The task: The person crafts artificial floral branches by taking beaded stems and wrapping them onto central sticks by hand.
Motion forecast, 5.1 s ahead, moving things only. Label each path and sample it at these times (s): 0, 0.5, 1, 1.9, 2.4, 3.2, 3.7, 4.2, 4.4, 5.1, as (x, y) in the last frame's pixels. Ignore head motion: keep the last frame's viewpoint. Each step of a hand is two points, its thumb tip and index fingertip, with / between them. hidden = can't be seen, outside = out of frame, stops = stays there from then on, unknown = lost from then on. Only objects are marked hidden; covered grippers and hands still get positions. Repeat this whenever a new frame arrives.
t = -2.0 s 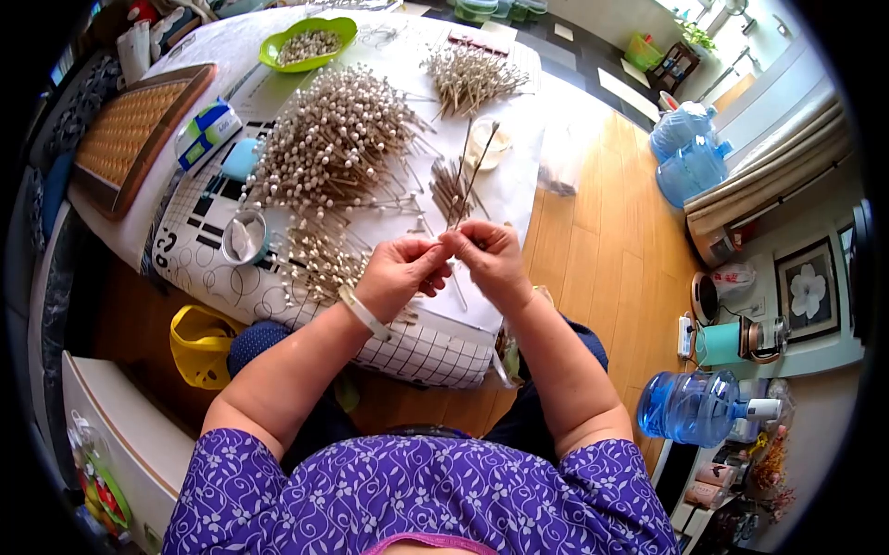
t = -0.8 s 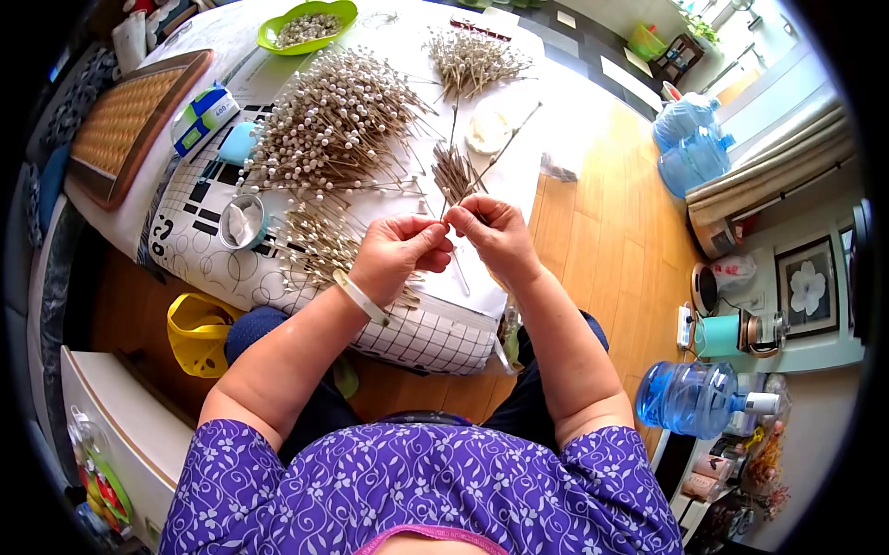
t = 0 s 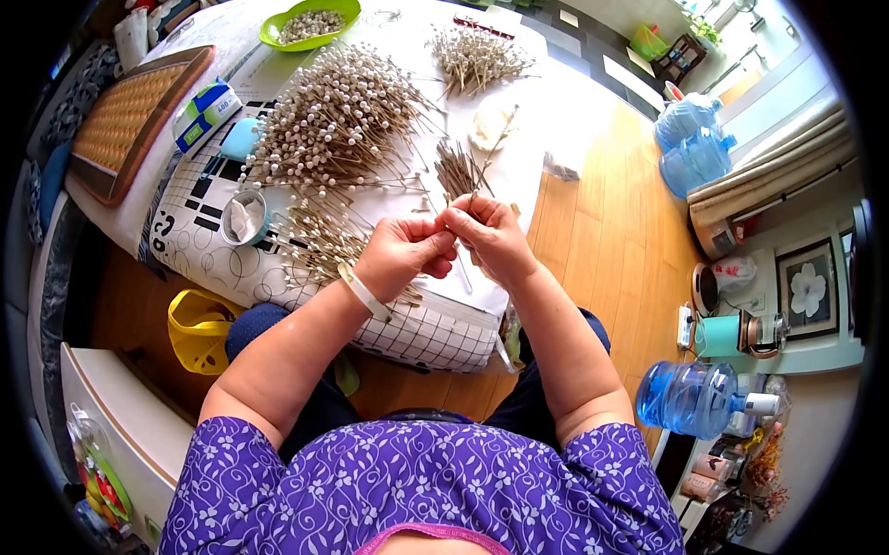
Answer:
bunch of beaded stems: (469, 164) (479, 157) (470, 154) (423, 125) (458, 155) (479, 151) (484, 155) (492, 151) (488, 148) (454, 127)
single beaded stem: (463, 273) (463, 273) (463, 273) (449, 253) (488, 180) (495, 154) hidden hidden hidden hidden
tan floral tape strip: (475, 257) (494, 274) (499, 275) hidden hidden hidden (499, 258) hidden hidden hidden
left hand: (451, 235)/(456, 242) (446, 231)/(450, 239) (448, 236)/(449, 244) (409, 201)/(413, 205) (440, 229)/(444, 233) (450, 235)/(454, 242) (450, 236)/(453, 243) (448, 232)/(453, 241) (448, 233)/(451, 240) (428, 210)/(432, 216)
right hand: (451, 213)/(447, 216) (446, 218)/(442, 215) (446, 215)/(445, 221) (447, 233)/(462, 231) (479, 192)/(477, 198) (475, 188)/(472, 189) (483, 186)/(472, 193) (452, 215)/(454, 215) (450, 217)/(452, 219) (514, 122)/(521, 123)

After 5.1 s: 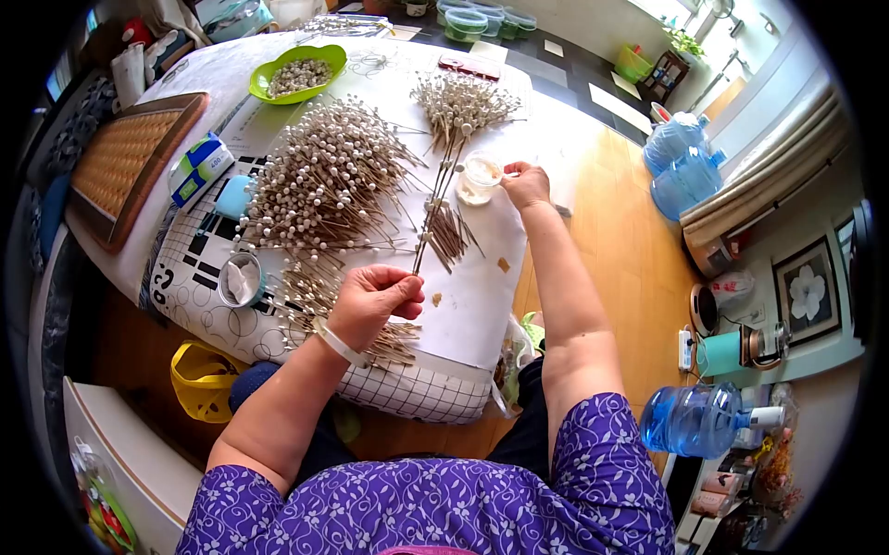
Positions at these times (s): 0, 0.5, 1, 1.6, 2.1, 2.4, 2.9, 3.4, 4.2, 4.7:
bunch of beaded stems: (436, 194) (407, 193) (409, 197) (402, 188) (375, 190) (373, 190) (374, 196) (432, 207) (452, 207) (461, 207)
short brown stick: (500, 176) (516, 170) (424, 272) (418, 275) (402, 272) (401, 271) (401, 269) hidden hidden hidden
left hand: (414, 279)/(419, 284) (401, 270)/(407, 275) (402, 275)/(410, 278) (406, 270)/(413, 270) (396, 266)/(407, 265) (394, 262)/(405, 261) (396, 263)/(405, 261) (417, 277)/(426, 281) (425, 284)/(436, 287) (421, 279)/(430, 288)
right hand: (500, 172)/(507, 172) (521, 189)/(519, 188) (440, 287)/(440, 285) (433, 290)/(435, 285) (423, 286)/(418, 278) (419, 287)/(414, 279) (420, 289)/(410, 278) (436, 262)/(432, 252) (436, 264)/(434, 262) (436, 266)/(433, 263)

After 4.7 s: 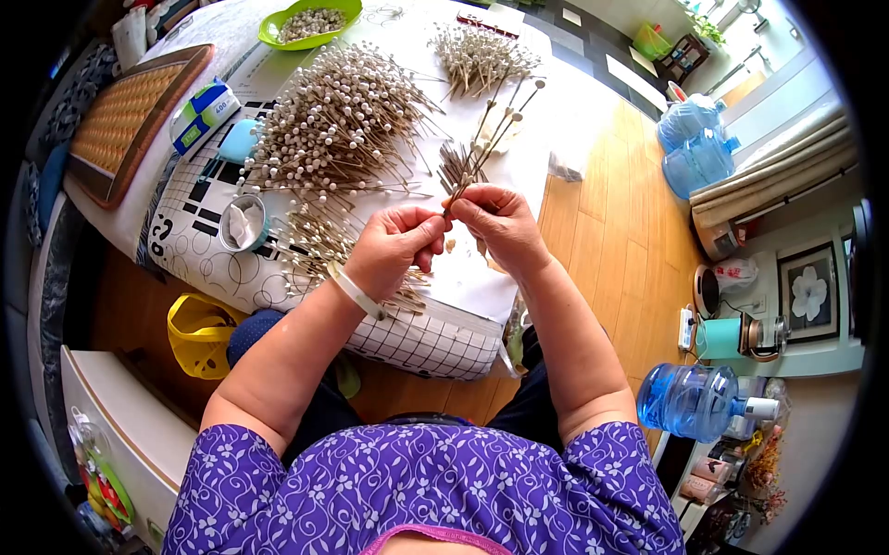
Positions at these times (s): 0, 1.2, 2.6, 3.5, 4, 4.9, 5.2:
bunch of beaded stems: (486, 146) (493, 138) (470, 157) (457, 142) (451, 141) (480, 148) (475, 140)
tan floral tape strip: (483, 250) (477, 249) (462, 258) (447, 227) (438, 206) stops
left hand: (440, 218)/(449, 228) (445, 220)/(457, 219) (443, 221)/(450, 221) (429, 211)/(434, 212) (423, 207)/(431, 209) (430, 216)/(436, 224) (429, 214)/(433, 218)
right hand: (457, 205)/(453, 202) (459, 202)/(460, 205) (452, 228)/(457, 193) (457, 217)/(454, 212) (441, 210)/(438, 213) (446, 207)/(439, 206) (439, 207)/(437, 204)

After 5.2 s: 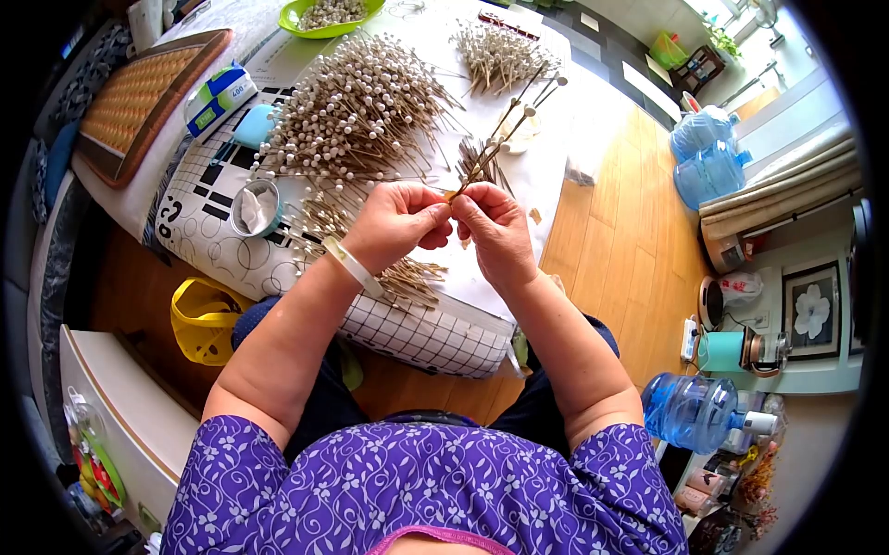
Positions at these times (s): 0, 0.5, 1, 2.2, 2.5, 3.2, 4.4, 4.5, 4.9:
bunch of beaded stems: (500, 136) (503, 140) (516, 140) (511, 145) (506, 142) (506, 146) (503, 152) (508, 151) (484, 147)
tan floral tape strip: (453, 198) (457, 198) (462, 194) (456, 200) (460, 205) (460, 207) (480, 247) (484, 246) (459, 203)
left hand: (449, 207)/(453, 212) (449, 202)/(454, 190) (447, 205)/(457, 196) (449, 213)/(448, 214) (458, 214)/(458, 218) (454, 217)/(451, 225) (458, 216)/(461, 234) (457, 219)/(460, 236) (449, 211)/(453, 223)

